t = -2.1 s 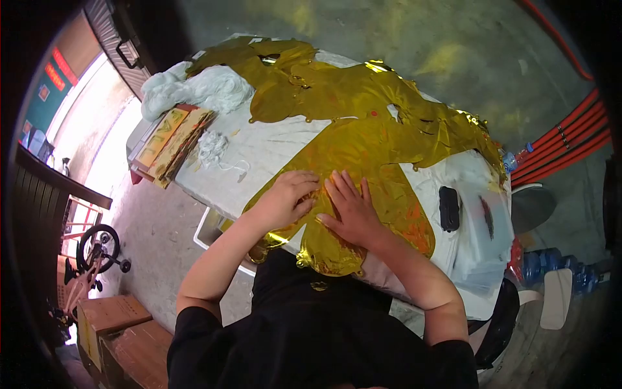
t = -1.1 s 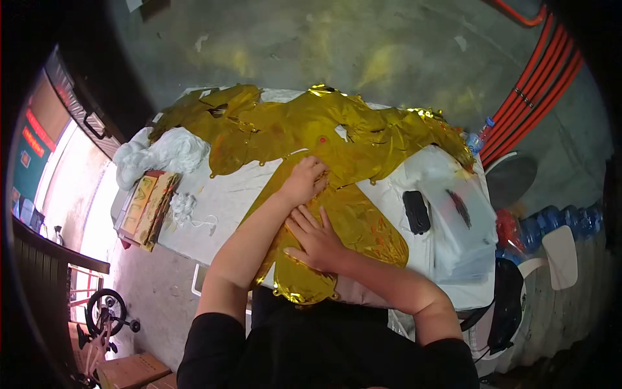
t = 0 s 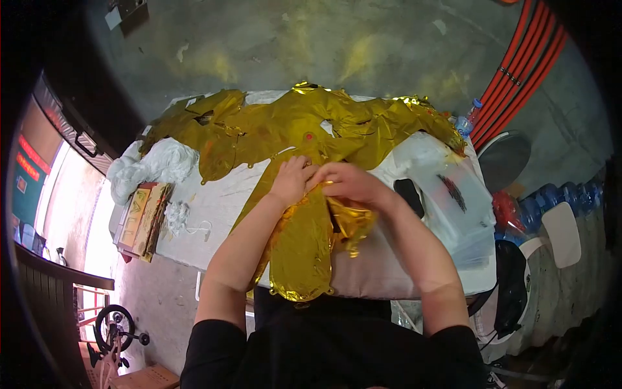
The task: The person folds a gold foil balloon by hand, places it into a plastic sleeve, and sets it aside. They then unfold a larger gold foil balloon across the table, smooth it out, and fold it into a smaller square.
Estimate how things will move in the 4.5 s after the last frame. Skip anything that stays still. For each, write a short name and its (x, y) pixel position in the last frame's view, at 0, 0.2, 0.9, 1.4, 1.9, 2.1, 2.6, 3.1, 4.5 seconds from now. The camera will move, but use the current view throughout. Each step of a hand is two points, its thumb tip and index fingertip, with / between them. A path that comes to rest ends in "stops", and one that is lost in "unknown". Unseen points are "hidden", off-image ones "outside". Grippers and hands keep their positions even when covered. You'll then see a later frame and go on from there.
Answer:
gold foil balloon: (306, 212) (299, 219) (295, 215) (297, 223) (295, 227) (295, 223) (290, 216) (298, 211) (288, 222)
left hand: (314, 182)/(316, 169) (308, 181)/(312, 168) (302, 177)/(296, 180) (306, 175)/(298, 178) (306, 175)/(298, 178) (305, 177)/(299, 179) (282, 151)/(287, 143) (316, 156)/(319, 148) (252, 257)/(242, 238)
right hand: (323, 194)/(316, 185) (282, 206)/(275, 198) (293, 215)/(308, 182) (311, 243)/(301, 229) (301, 228)/(309, 196) (301, 230)/(308, 198) (301, 232)/(308, 199) (301, 231)/(307, 199) (298, 236)/(306, 197)

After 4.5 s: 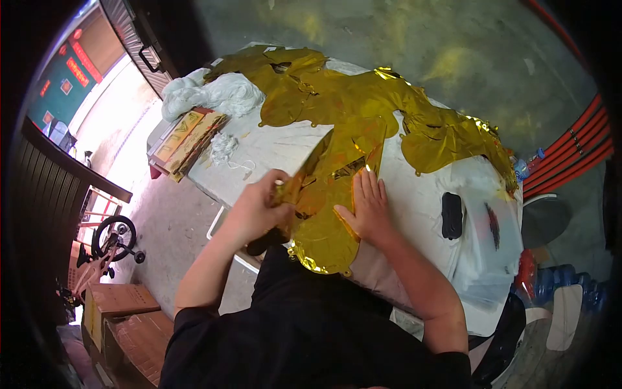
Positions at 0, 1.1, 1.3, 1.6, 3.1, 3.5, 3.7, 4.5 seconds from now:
gold foil balloon: (335, 190) (343, 190) (342, 192) (342, 193) (335, 209) (338, 208) (342, 210) (353, 175)
left hand: (289, 209)/(287, 187) (332, 197)/(337, 161) (330, 190)/(334, 155) (325, 217)/(332, 184) (301, 244)/(314, 227) (311, 229)/(325, 222) (312, 225)/(324, 219) (328, 196)/(323, 197)
right hand: (338, 207)/(359, 174) (357, 200)/(359, 175) (356, 201)/(359, 175) (356, 201)/(359, 175) (338, 240)/(337, 206) (346, 236)/(342, 206) (376, 226)/(364, 207) (366, 197)/(366, 194)

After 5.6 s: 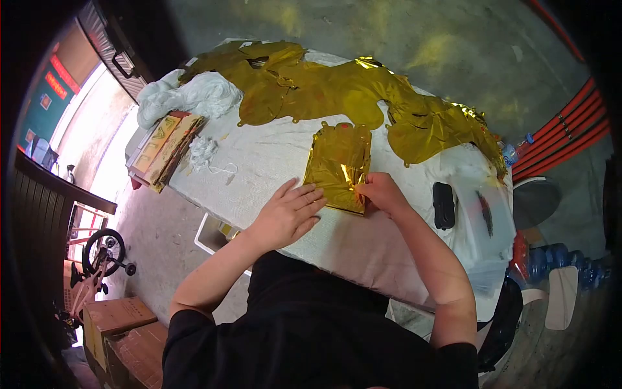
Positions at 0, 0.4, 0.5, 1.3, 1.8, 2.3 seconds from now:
left hand: (314, 220)/(323, 202) (315, 221)/(323, 201) (315, 221)/(323, 201) (310, 181)/(307, 166) (307, 155)/(304, 152) (302, 175)/(309, 166)
right hand: (357, 188)/(359, 193) (363, 180)/(368, 176) (358, 187)/(366, 171) unknown

